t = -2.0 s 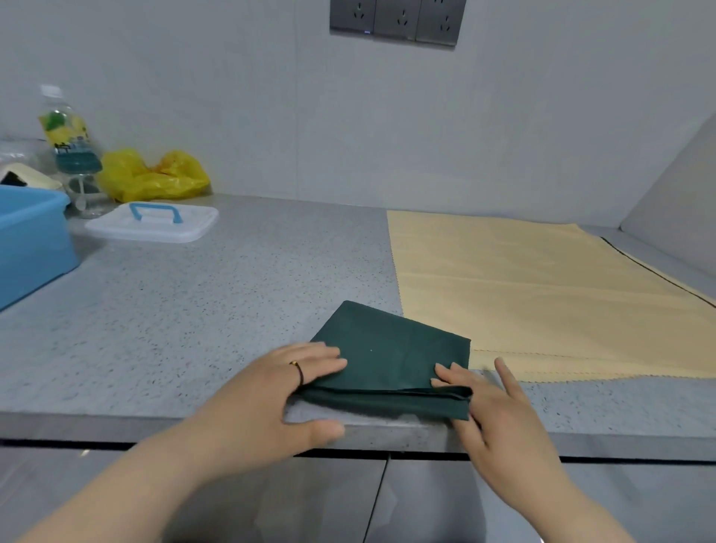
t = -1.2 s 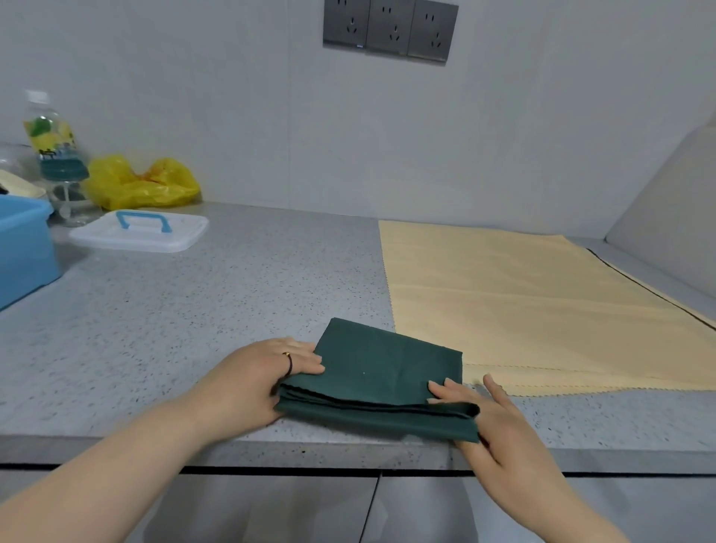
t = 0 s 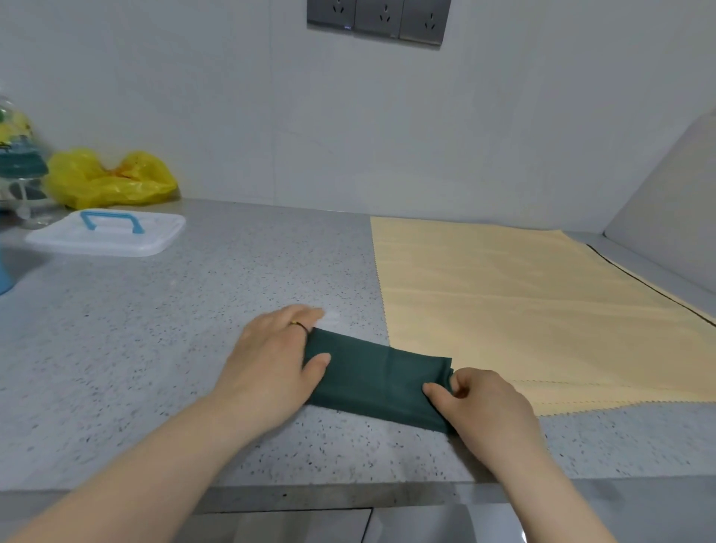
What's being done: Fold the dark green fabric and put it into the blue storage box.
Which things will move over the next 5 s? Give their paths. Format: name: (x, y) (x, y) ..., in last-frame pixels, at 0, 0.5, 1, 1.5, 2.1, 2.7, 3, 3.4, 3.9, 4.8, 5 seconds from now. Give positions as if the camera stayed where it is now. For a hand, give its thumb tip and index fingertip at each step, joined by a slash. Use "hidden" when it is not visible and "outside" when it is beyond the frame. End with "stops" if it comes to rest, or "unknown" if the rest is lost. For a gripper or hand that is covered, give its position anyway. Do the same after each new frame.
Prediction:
dark green fabric: (378, 381) (381, 383) (370, 377) (377, 369) (376, 406) (304, 406) (161, 340) outside outside outside outside
left hand: (330, 335)/(324, 295) (357, 339)/(366, 331) (360, 328)/(371, 319) (360, 362)/(366, 314) (340, 386)/(337, 328) (301, 389)/(285, 381) (172, 325)/(138, 335) outside outside outside outside
right hand: (426, 372)/(465, 401) (422, 369)/(448, 342) (356, 364)/(367, 325) (368, 370)/(394, 326) (422, 383)/(417, 354) (375, 356)/(384, 343) (255, 287)/(250, 305) (20, 143)/outside outside outside outside

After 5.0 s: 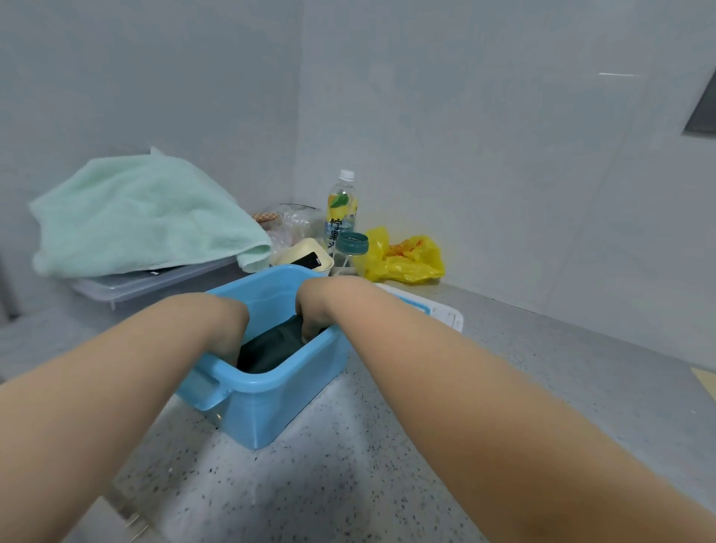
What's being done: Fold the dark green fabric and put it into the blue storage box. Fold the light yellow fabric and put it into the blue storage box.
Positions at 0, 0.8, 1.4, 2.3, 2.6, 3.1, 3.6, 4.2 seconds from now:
dark green fabric: (272, 347) (381, 342) stops
light yellow fabric: (707, 383) (707, 383) (707, 383) outside outside outside outside outside
left hand: (235, 365)/(236, 342) (585, 476)/(585, 464) outside/(652, 539) outside outside outside (532, 518)/outside (503, 446)/(484, 445)
right hand: (301, 332)/(299, 311) outside/(680, 436) outside outside outside unknown

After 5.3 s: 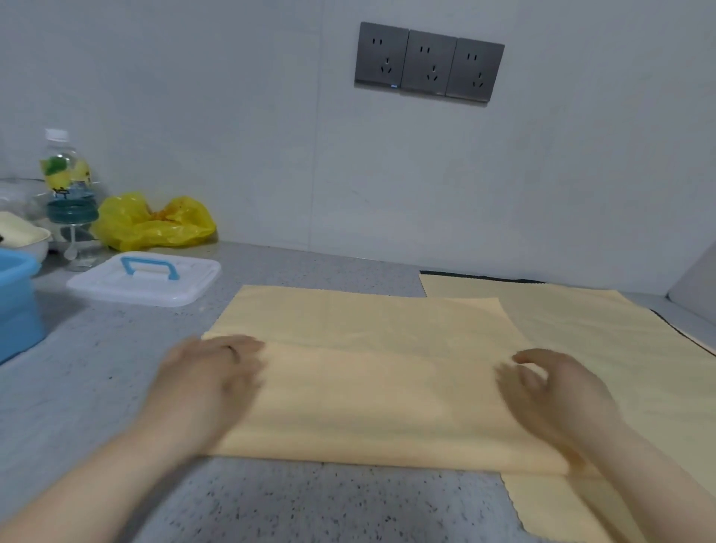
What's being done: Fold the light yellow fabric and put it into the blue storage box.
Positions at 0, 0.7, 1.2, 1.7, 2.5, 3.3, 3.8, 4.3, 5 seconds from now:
light yellow fabric: (375, 367) (377, 372) (373, 373) (365, 369) (351, 366) (384, 383) (369, 390) (393, 376) (384, 407)
left hand: (260, 359)/(264, 338) (330, 426)/(308, 370) (264, 404)/(247, 355) (344, 371)/(339, 340) (344, 382)/(341, 344) (352, 349)/(325, 305) (339, 325)/(348, 305) (271, 261)/(274, 263) (233, 417)/(253, 401)
right hand: (508, 368)/(510, 357) (423, 423)/(436, 382) (541, 427)/(561, 413) (424, 342)/(421, 334) (405, 298)/(407, 299) (448, 302)/(433, 303) (449, 306)/(438, 308) (547, 306)/(529, 307) (576, 444)/(540, 414)

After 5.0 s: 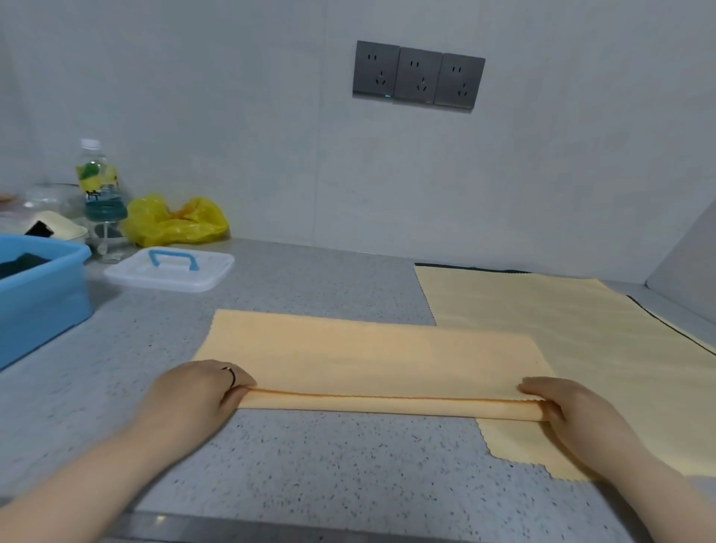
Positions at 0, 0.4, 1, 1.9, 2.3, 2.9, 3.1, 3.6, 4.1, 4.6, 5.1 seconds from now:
light yellow fabric: (378, 365) (374, 367) (363, 367) (370, 376) (370, 376) (373, 365) (373, 365) (370, 368) (336, 364) (334, 371) (339, 373)
left hand: (255, 371)/(270, 361) (241, 392)/(230, 416) (359, 338)/(353, 312) (341, 346)/(339, 318) (279, 344)/(269, 313) (332, 385)/(331, 348) (337, 386)/(333, 351) (336, 405)/(333, 356) (297, 375)/(296, 375) (312, 394)/(331, 384) (290, 377)/(301, 360)
right hand: (539, 395)/(511, 374) (533, 404)/(512, 389) (514, 399)/(504, 395) (423, 341)/(443, 325) (491, 348)/(509, 338) (354, 395)/(344, 381) (350, 402)/(341, 383) (355, 420)/(349, 418) (371, 427)/(357, 418) (351, 464)/(334, 421) (329, 499)/(326, 467)

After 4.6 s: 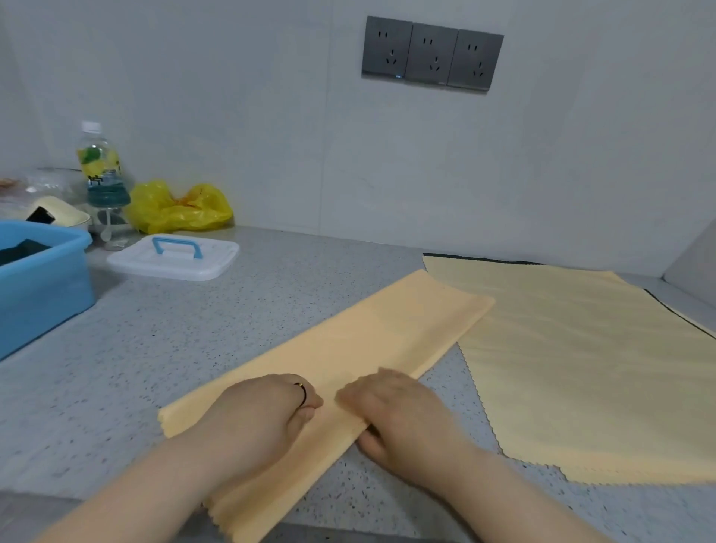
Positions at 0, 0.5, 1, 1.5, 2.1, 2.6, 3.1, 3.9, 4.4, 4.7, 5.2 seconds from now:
light yellow fabric: (341, 364) (347, 367) (344, 420) (342, 415) (361, 424) (379, 416) (418, 424) (431, 423) (429, 423) (425, 423) (419, 424)
left hand: (318, 388)/(338, 377) (296, 370)/(307, 352) (271, 370)/(279, 336) (224, 376)/(199, 392) (182, 341)/(173, 359) (214, 318)/(203, 326) (407, 360)/(397, 369) (418, 428)/(401, 360) (412, 432)/(395, 361) (395, 401)/(390, 355) (344, 382)/(324, 338)
right hand: (359, 460)/(341, 415) (335, 496)/(333, 463) (305, 376)/(290, 346) (299, 383)/(292, 347) (285, 405)/(304, 343) (282, 401)/(302, 341) (415, 394)/(425, 345) (431, 386)/(436, 348) (436, 381)/(438, 345) (402, 366)/(388, 339) (393, 379)/(392, 344)

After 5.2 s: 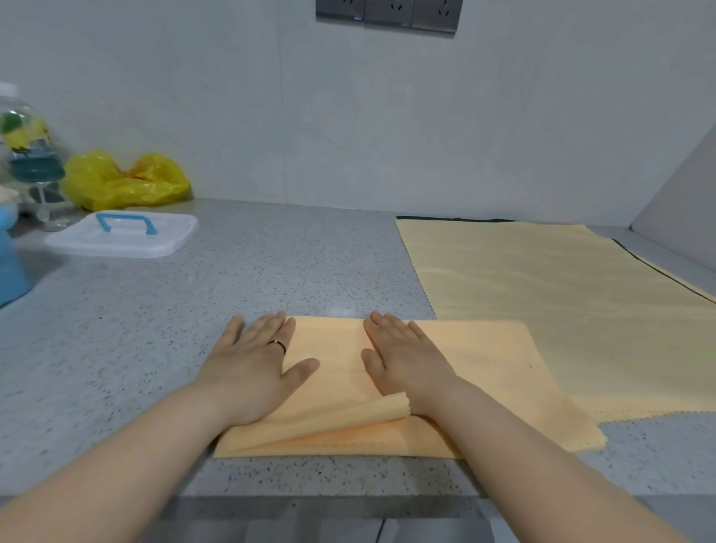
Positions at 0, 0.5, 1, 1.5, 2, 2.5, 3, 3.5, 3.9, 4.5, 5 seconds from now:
light yellow fabric: (392, 386) (402, 387) (414, 383) (410, 368) (339, 368) (309, 379) (314, 370) (324, 376) (313, 374) stops
left hand: (311, 351)/(290, 308) (398, 421)/(374, 343) (409, 378)/(390, 319) (401, 373)/(383, 318) (340, 412)/(320, 341) (297, 418)/(236, 307) (266, 332)/(274, 273) (322, 329)/(318, 297) (292, 317)/(296, 300) (280, 388)/(291, 336) (296, 392)/(289, 338)
right hand: (363, 344)/(362, 310) (418, 330)/(409, 302) (506, 330)/(512, 338) (483, 259)/(475, 252) (332, 249)/(330, 263) (282, 287)/(288, 309) (334, 341)/(340, 309) (335, 345)/(343, 310) (333, 345)/(341, 312) (334, 343)/(345, 305) (359, 410)/(345, 364)

